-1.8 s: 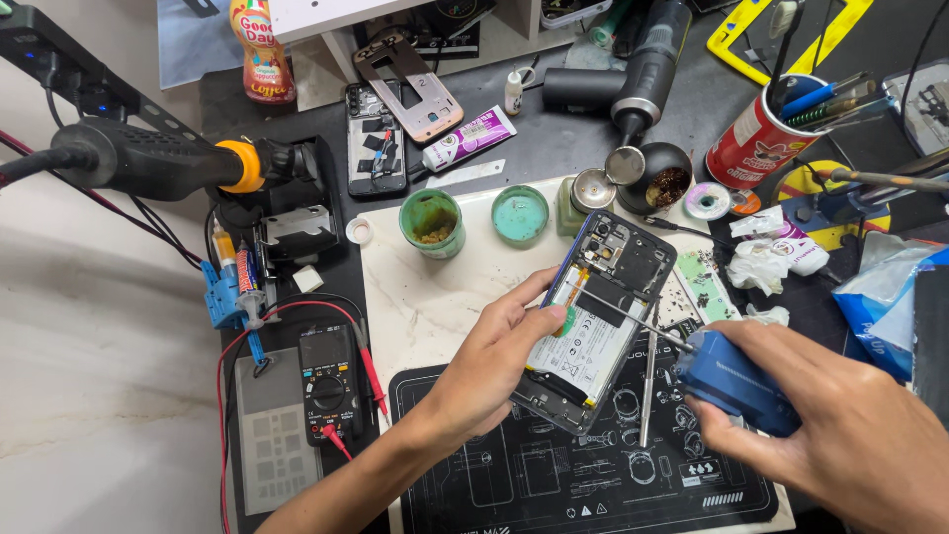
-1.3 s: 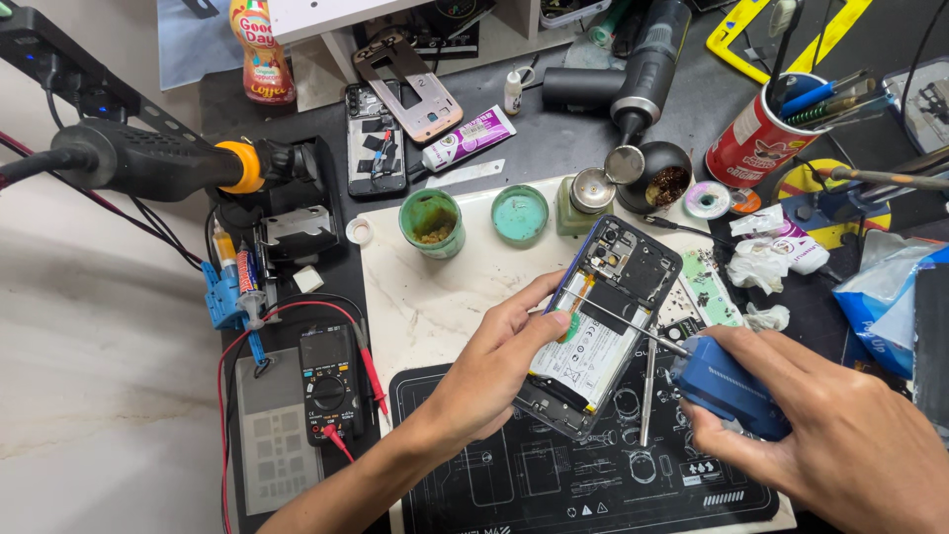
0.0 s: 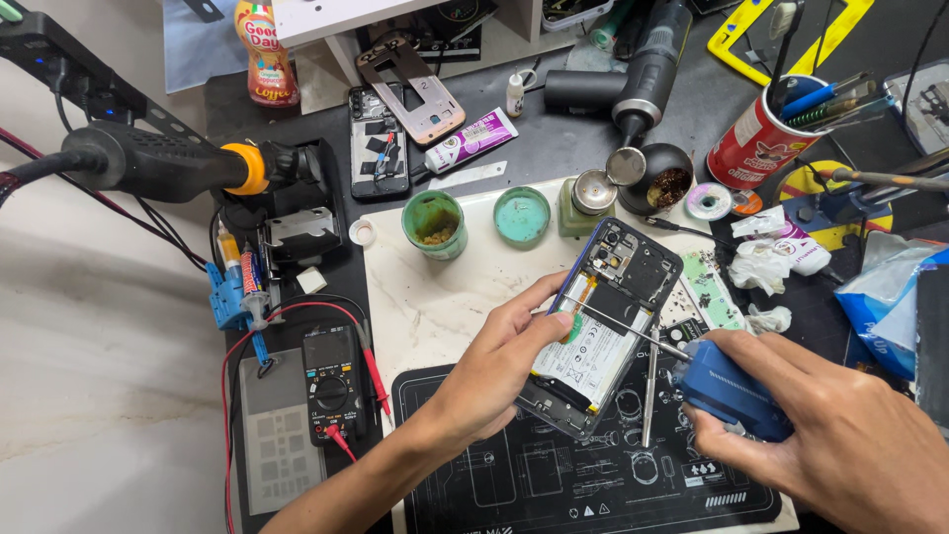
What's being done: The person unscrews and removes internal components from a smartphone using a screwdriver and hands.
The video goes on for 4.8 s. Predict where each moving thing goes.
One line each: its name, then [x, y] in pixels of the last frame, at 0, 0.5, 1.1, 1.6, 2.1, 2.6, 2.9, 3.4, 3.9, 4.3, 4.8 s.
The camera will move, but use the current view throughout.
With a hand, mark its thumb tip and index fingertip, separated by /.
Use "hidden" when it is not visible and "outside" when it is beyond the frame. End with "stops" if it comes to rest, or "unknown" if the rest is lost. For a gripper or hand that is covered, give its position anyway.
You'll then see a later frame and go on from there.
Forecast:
opened smartphone with exposed battery: [599, 328] [599, 328] [603, 328] [601, 324] [603, 326] [614, 335] [585, 302] [567, 274] [565, 255] stops
blue electric screwdriver tool: [724, 386] [719, 392] [727, 388] [721, 398] [736, 383] [747, 370] [735, 393] [687, 412] [683, 418] [680, 415] [677, 414]
left hand: [568, 317]/[596, 277] [568, 317]/[596, 276] [575, 327]/[598, 279] [570, 326]/[596, 274] [573, 326]/[598, 274] [584, 338]/[613, 289] [521, 277]/[584, 256] [530, 297]/[558, 230] [592, 357]/[542, 216] [592, 346]/[541, 216] [591, 347]/[541, 221]
right hand: [694, 421]/[718, 341] [695, 428]/[720, 344] [695, 420]/[723, 340] [692, 433]/[709, 344] [701, 414]/[737, 334] [709, 394]/[745, 324] [703, 423]/[721, 341] [660, 443]/[692, 361] [654, 450]/[681, 373] stops

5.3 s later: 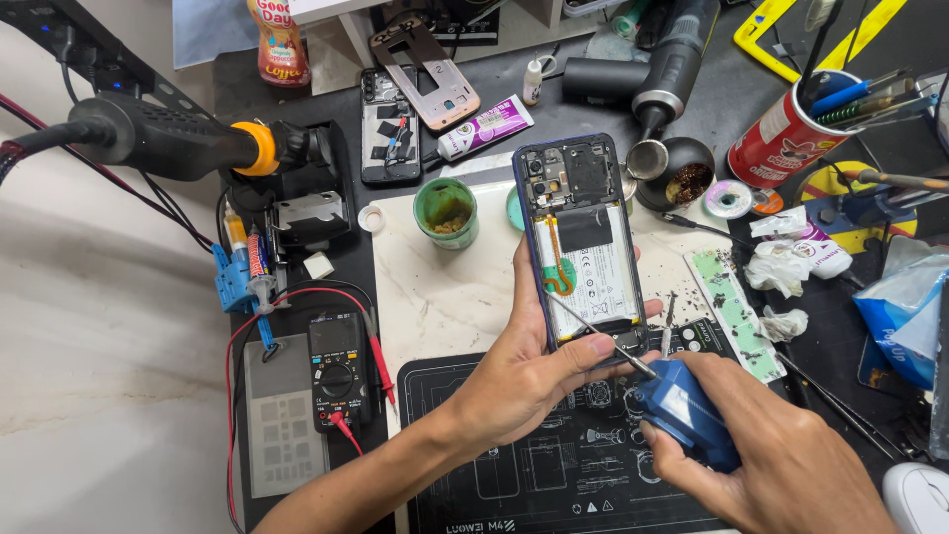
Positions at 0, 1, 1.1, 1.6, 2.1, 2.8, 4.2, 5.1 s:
opened smartphone with exposed battery: [580, 251] [576, 250] [575, 248] [565, 241] [562, 241] [557, 241] [565, 248] [577, 254]
blue electric screwdriver tool: [682, 411] [673, 410] [672, 410] [676, 418] [678, 420] [680, 430] [699, 429] [703, 413]
left hand: [609, 342]/[554, 215] [608, 340]/[556, 214] [608, 338]/[555, 211] [596, 330]/[544, 201] [567, 289]/[545, 199] [473, 232]/[574, 208] [495, 231]/[592, 219] [511, 237]/[605, 229]
right hand: [656, 441]/[688, 361] [649, 443]/[679, 363] [647, 445]/[681, 363] [651, 451]/[684, 364] [655, 453]/[685, 367] [658, 465]/[674, 382] [678, 470]/[684, 379] [678, 451]/[689, 361]

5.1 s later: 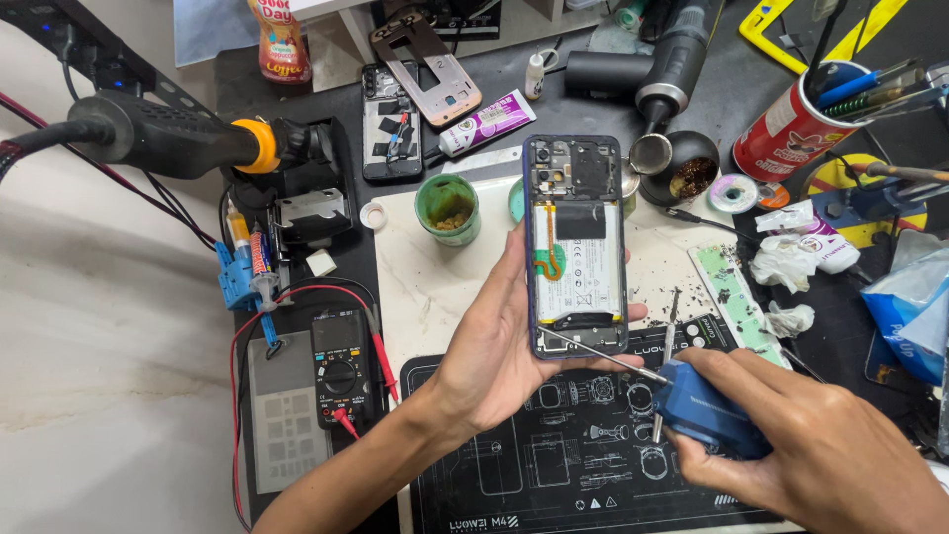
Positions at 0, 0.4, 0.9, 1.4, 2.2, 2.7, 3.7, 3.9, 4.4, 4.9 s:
opened smartphone with exposed battery: [575, 248] [565, 241] [559, 253] [578, 284] [586, 296] [584, 295] [584, 297] [585, 298] [585, 296] [579, 281]
blue electric screwdriver tool: [706, 406] [716, 410] [771, 386] [744, 407] [733, 415] [734, 418] [733, 418] [732, 418] [728, 416] [755, 401]
left hand: [508, 231]/[604, 222] [491, 223]/[589, 205] [520, 240]/[559, 192] [559, 284]/[577, 219] [565, 299]/[587, 236] [563, 298]/[585, 237] [565, 298]/[586, 237] [564, 301]/[586, 237] [563, 298]/[588, 237] [556, 281]/[574, 217]
right hand: [681, 445]/[692, 354] [694, 453]/[693, 364] [760, 429]/[735, 334] [748, 444]/[707, 357] [737, 455]/[692, 373] [740, 462]/[695, 375] [738, 462]/[690, 371] [737, 463]/[692, 375] [733, 457]/[685, 367] [742, 443]/[715, 351]

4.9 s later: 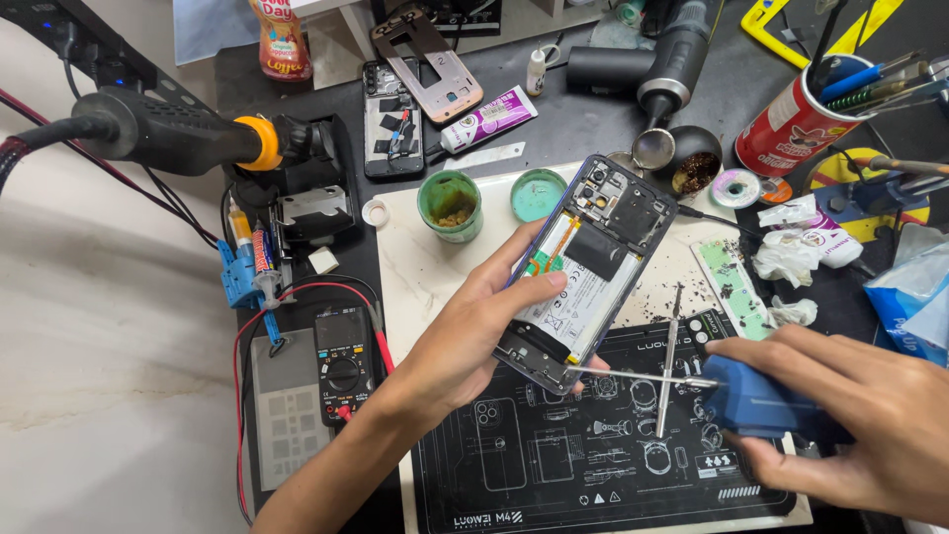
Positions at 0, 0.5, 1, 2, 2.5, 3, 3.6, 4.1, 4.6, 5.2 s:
opened smartphone with exposed battery: [583, 276] [611, 314] [615, 324] [625, 331] [628, 333] [628, 336] [638, 345] [614, 311] [608, 304] [611, 297]
blue electric screwdriver tool: [761, 398] [777, 378] [773, 388] [766, 398] [766, 399] [768, 400] [763, 405] [806, 389] [784, 391] [780, 389]
left hand: [559, 276]/[578, 212] [580, 339]/[623, 256] [587, 315]/[626, 271] [587, 329]/[629, 290] [587, 330]/[631, 293] [589, 332]/[629, 292] [596, 349]/[639, 300] [559, 262]/[625, 261] [513, 229]/[616, 244] [541, 261]/[608, 239]
right hand: [747, 440]/[720, 347] [750, 409]/[748, 321] [746, 420]/[759, 330] [737, 427]/[752, 341] [742, 431]/[750, 343] [740, 432]/[749, 344] [745, 442]/[743, 350] [772, 417]/[789, 319] [751, 419]/[767, 326] [749, 417]/[763, 327]

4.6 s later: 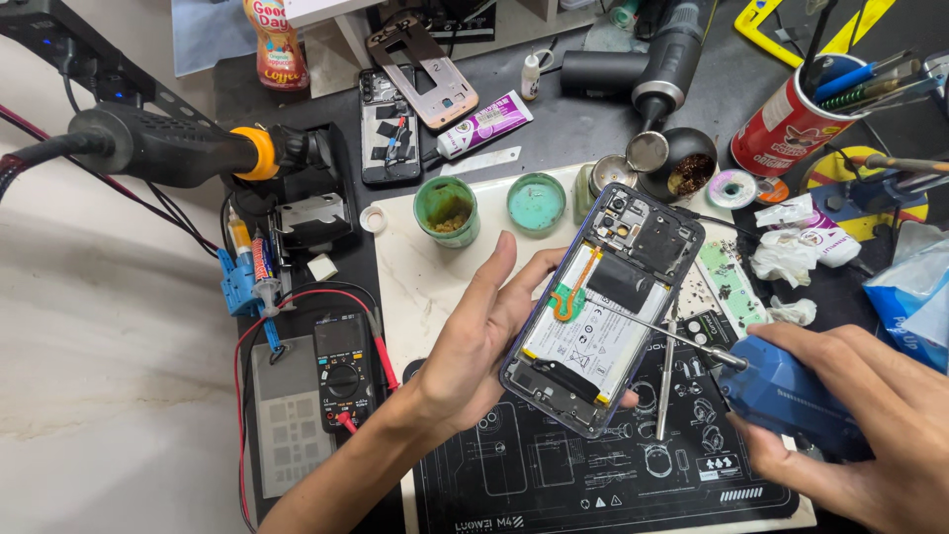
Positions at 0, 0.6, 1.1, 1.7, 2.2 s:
opened smartphone with exposed battery: [602, 309] [605, 301] [609, 271] [587, 258] [588, 258]
blue electric screwdriver tool: [780, 393] [776, 391] [795, 390] [715, 404] [715, 405]
left hand: [507, 236]/[610, 249] [535, 267]/[603, 244] [527, 335]/[581, 227] [541, 284]/[558, 218] [548, 286]/[559, 219]
right hand: [748, 421]/[762, 328] [746, 419]/[758, 329] [759, 419]/[771, 321] [693, 440]/[699, 347] [691, 441]/[700, 350]

